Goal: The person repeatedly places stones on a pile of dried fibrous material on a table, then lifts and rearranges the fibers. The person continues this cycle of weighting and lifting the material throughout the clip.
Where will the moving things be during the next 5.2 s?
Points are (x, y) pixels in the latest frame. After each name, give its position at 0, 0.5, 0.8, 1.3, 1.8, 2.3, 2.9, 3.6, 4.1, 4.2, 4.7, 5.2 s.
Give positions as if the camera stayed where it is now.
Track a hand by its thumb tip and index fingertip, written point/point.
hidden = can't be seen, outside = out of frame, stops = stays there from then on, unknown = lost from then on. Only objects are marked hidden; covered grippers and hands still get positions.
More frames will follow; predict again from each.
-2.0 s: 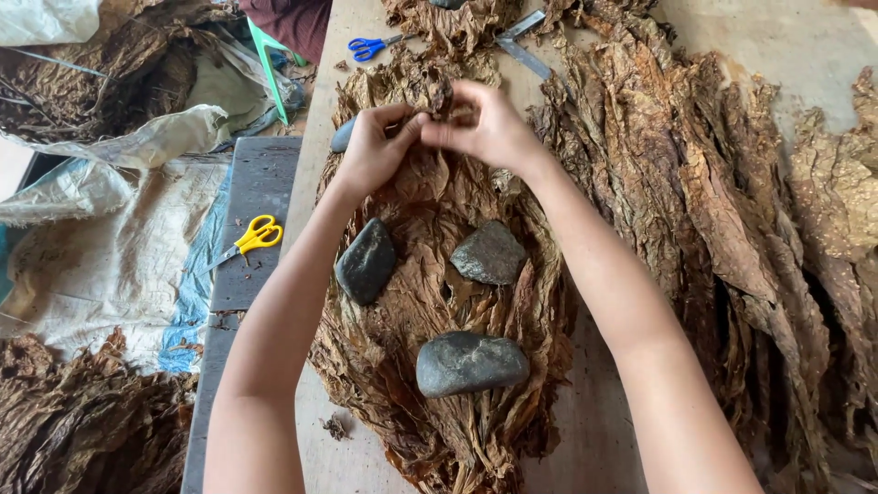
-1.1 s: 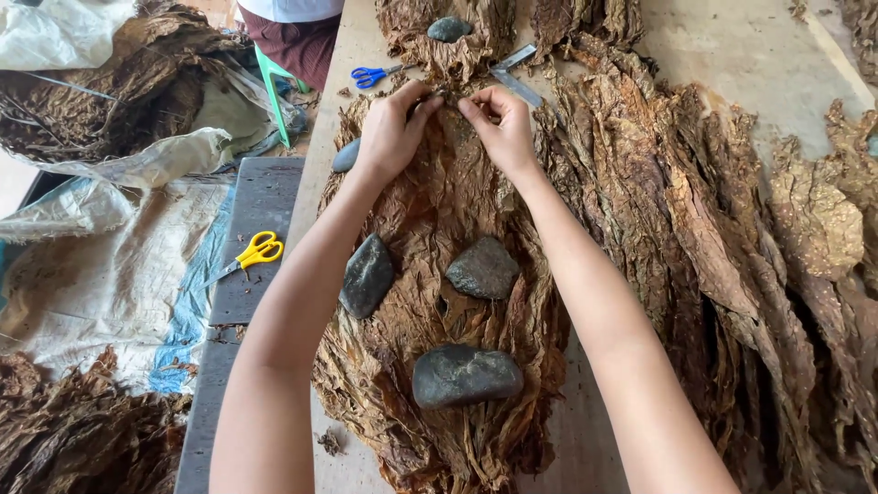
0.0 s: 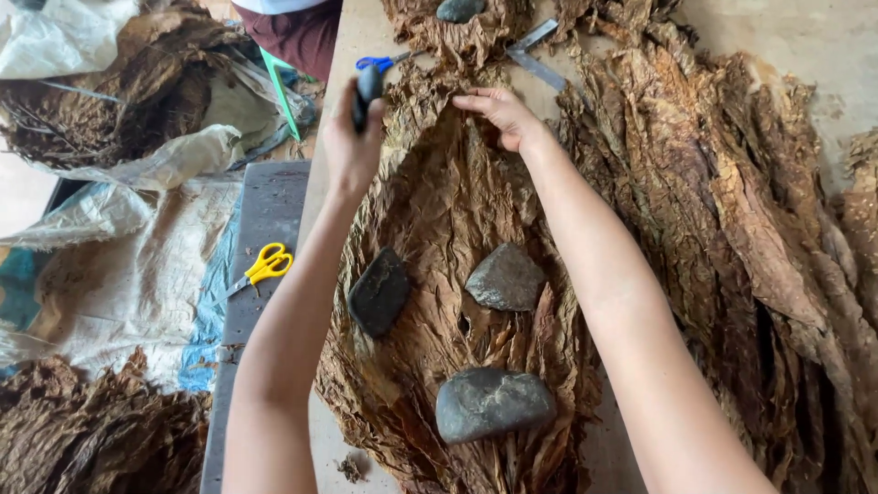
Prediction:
smooth dark oval stone: (366, 96) (419, 114) (442, 123) (442, 123) (442, 123) (442, 123) (442, 123) (442, 123) (442, 123) (442, 123) (442, 123) hidden
broad golden-brown tobacco leaf: hidden hidden hidden hidden (796, 255) (821, 152) (604, 158) (449, 210) (494, 188) (494, 178) (485, 176) (421, 201)
left hand: (381, 104)/(362, 78) (470, 150)/(475, 129) (458, 181)/(470, 149) (448, 193)/(438, 151) (375, 199)/(367, 175) (389, 216)/(391, 192) (552, 452)/(550, 432) (444, 287)/(452, 257) (419, 296)/(392, 235) (403, 298)/(387, 227) (436, 270)/(477, 246) (426, 283)/(413, 260)
right hand: (452, 101)/(457, 97) (445, 130)/(449, 132) (454, 198)/(450, 180) (454, 196)/(482, 145) (708, 232)/(744, 205) outside (658, 44)/(661, 36) (452, 278)/(464, 228) (645, 107)/(646, 151) (687, 91)/(695, 139) (583, 79)/(506, 65) (474, 235)/(484, 244)

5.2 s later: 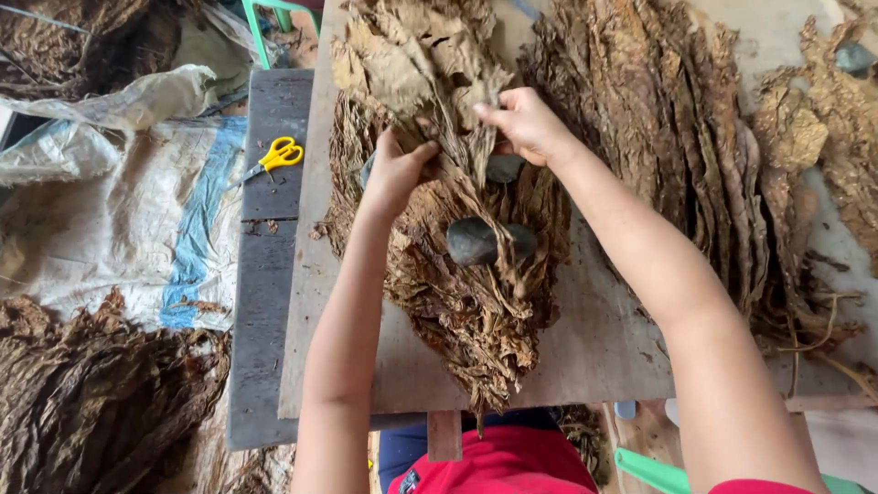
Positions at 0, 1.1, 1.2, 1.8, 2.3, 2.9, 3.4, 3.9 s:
large rounded grey stone: (490, 242) (491, 237) (489, 235) (553, 199) (491, 212) (461, 262) stops
broad golden-brown tobacco leaf: (428, 75) (463, 106) (465, 108) (478, 123) (472, 123) (453, 109) (443, 95) (445, 64)
left hand: (433, 148)/(418, 137) (432, 187)/(402, 147) (426, 190)/(416, 159) (479, 234)/(465, 194) (478, 243)/(454, 198) (420, 264)/(427, 234) (427, 150)/(404, 145) (414, 104)/(407, 111)
right hand: (472, 111)/(480, 120) (476, 244)/(485, 209) (481, 266)/(489, 220) (554, 205)/(543, 198) (501, 238)/(471, 190) (472, 273)/(452, 227) (437, 73)/(460, 77) (440, 72)/(464, 30)

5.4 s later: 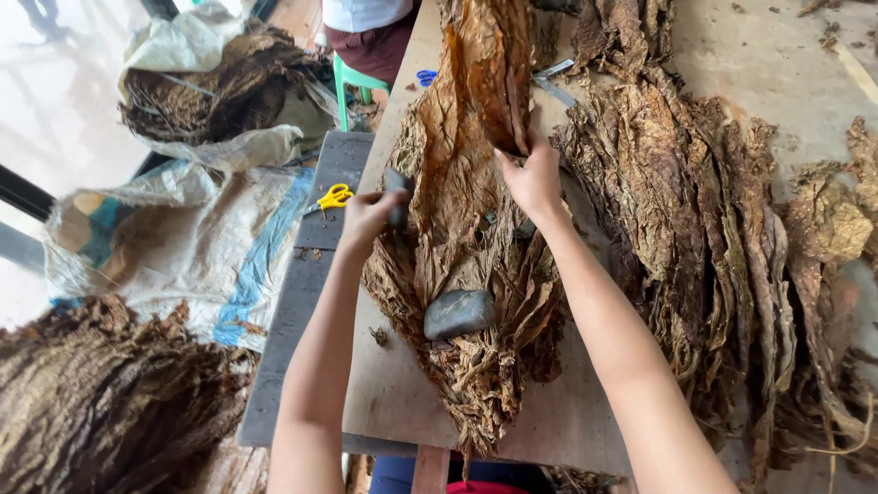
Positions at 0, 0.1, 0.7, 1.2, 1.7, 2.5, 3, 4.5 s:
dark diamond-shaped stone: (397, 196) (379, 182) (393, 157) (402, 190) (394, 200) stops
rough grey angular stone: (523, 229) (523, 229) (523, 229) (523, 229) (526, 212) (515, 189) (463, 177) (469, 185)
broad golden-brown tobacco leaf: (464, 144) (467, 130) (443, 145) (453, 166) (466, 167) (476, 163) (476, 162) (488, 174)
left hand: (403, 196)/(399, 203) (375, 170)/(383, 183) (415, 163)/(397, 161) (417, 202)/(380, 184) (532, 238)/(539, 225) (505, 214)/(490, 211) (475, 196)/(465, 185) (480, 213)/(454, 179)
right hand: (492, 144)/(502, 130) (487, 148)/(494, 135) (461, 154)/(478, 138) (486, 157)/(497, 165) (501, 148)/(504, 98) (534, 211)/(528, 189) (507, 212)/(510, 187) (548, 222)/(542, 189)

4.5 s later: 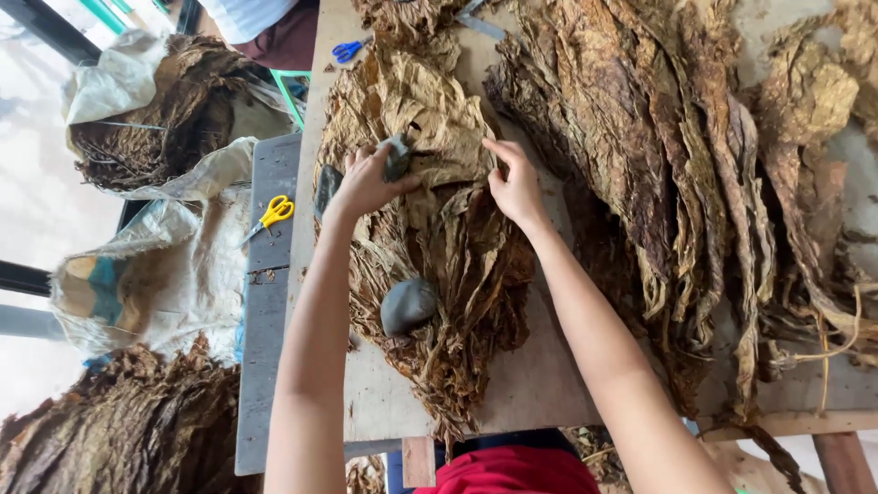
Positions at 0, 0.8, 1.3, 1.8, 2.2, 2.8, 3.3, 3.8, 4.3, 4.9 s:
smooth dark oval stone: (410, 81) (410, 81) (410, 81) (410, 81) (410, 81) (410, 81) (410, 81) (410, 81) (410, 81) (398, 44)
rough grey angular stone: (395, 156) (473, 157) stops
broad golden-brown tobacco leaf: (418, 137) (413, 133) (394, 138) (406, 146) (396, 135) (400, 135) (387, 126) (384, 108) (378, 147) (397, 154)
left hand: (421, 181)/(390, 151) (480, 185)/(469, 141) (483, 181)/(479, 154) (368, 95)/(354, 92) (353, 67)/(346, 87) (321, 73)/(318, 87) (384, 19)/outside outside (283, 34)/(312, 23) (406, 58)/(397, 70)
right hand: (494, 171)/(479, 137) (494, 173)/(493, 141) (507, 176)/(506, 150) (437, 68)/(463, 59) (432, 54)/(431, 38) (449, 30)/(456, 29) (388, 15)/outside outside (410, 125)/(401, 135) (415, 139)/(390, 137)

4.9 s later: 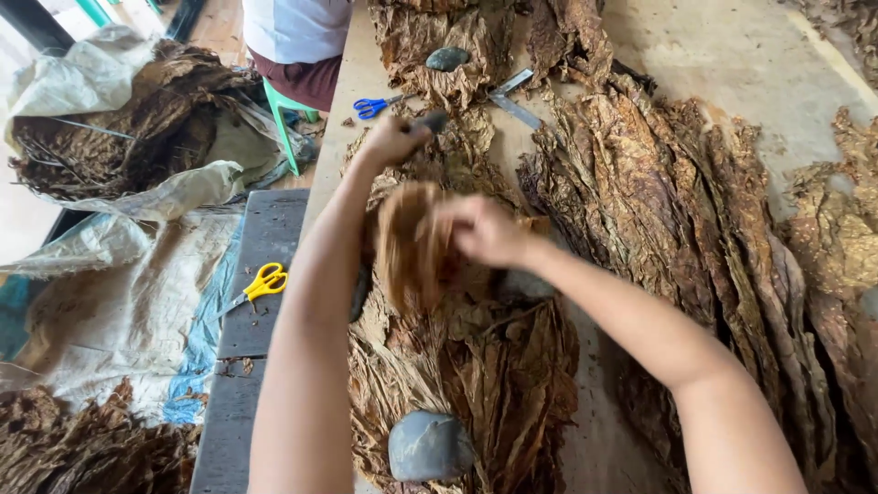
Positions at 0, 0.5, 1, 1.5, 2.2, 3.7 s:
smooth dark oval stone: (428, 123) (433, 132) (448, 163) (407, 116) (396, 113) hidden
broad golden-brown tobacco leaf: (432, 261) (422, 219) stops
left hand: (435, 140)/(422, 147) (433, 156)/(423, 110) (443, 182)/(448, 144) (391, 123)/(390, 104) (389, 162)/(365, 150) (283, 253)/(286, 244)
right hand: (447, 238)/(420, 234) (414, 59)/(432, 45) unknown

